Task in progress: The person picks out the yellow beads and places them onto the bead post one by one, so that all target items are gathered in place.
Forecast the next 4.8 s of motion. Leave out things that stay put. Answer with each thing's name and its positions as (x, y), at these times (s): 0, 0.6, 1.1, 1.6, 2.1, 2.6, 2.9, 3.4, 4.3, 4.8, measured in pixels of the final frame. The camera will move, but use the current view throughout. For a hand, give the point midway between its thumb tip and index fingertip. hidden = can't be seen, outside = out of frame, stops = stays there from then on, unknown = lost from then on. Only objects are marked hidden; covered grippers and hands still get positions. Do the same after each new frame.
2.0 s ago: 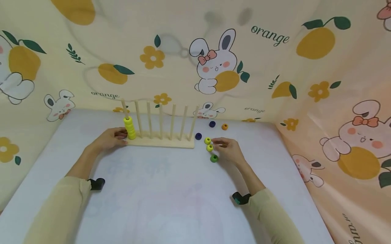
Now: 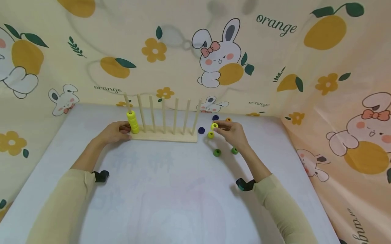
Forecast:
yellow bead: (214, 126) (211, 112) (207, 98) (194, 91) (177, 88) (160, 84) (149, 85) (134, 87) (123, 91) (129, 110)
right hand: (217, 126) (214, 111) (210, 97) (197, 91) (180, 88) (164, 85) (153, 86) (138, 87) (128, 90) (133, 89)

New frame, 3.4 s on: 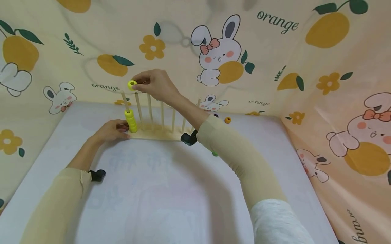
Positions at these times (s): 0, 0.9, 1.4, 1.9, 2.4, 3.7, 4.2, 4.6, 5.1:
yellow bead: (132, 85) (121, 89) (127, 109) stops
right hand: (136, 85) (125, 89) (130, 87) (154, 85) (176, 85) (214, 113) (215, 125) (213, 131) (212, 134)

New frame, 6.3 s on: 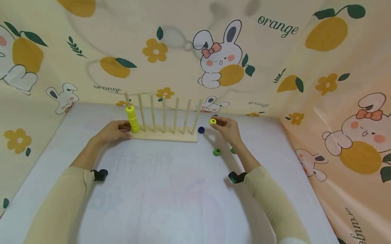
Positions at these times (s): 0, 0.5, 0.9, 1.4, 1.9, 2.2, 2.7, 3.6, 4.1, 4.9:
yellow bead: (213, 121) (212, 110) (208, 98) (197, 86) (182, 82) (169, 81) (151, 82) (126, 87) (124, 90) (128, 105)
right hand: (215, 122) (215, 110) (210, 99) (200, 86) (185, 82) (173, 82) (155, 84) (131, 88) (128, 90) (134, 84)

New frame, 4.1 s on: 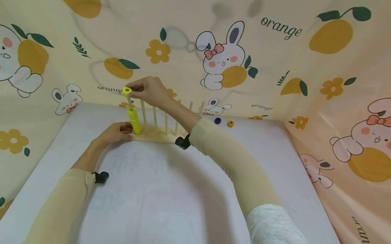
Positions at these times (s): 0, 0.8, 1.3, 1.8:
yellow bead: (126, 91) (131, 106) stops
left hand: (138, 131) (137, 131) (136, 128) (129, 125)
right hand: (131, 91) (137, 85) (160, 83) (187, 92)

